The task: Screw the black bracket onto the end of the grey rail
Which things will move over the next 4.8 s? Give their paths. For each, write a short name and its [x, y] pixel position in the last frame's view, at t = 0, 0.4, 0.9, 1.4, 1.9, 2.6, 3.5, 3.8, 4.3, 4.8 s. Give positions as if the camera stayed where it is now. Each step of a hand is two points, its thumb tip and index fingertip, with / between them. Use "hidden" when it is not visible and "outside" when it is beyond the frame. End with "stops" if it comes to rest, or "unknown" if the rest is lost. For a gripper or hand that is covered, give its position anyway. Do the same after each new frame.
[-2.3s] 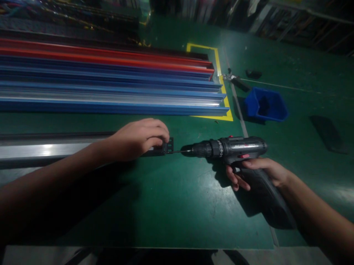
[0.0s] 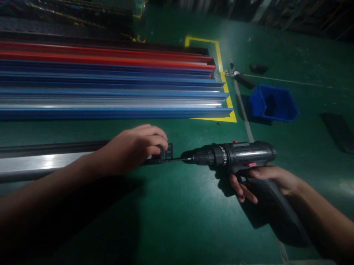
right hand: [252, 174]/[233, 182] [254, 174]/[231, 181] [253, 181]/[235, 185] [254, 182]/[237, 186] [252, 181]/[237, 186] [251, 181]/[237, 186] [252, 178]/[236, 186] stops

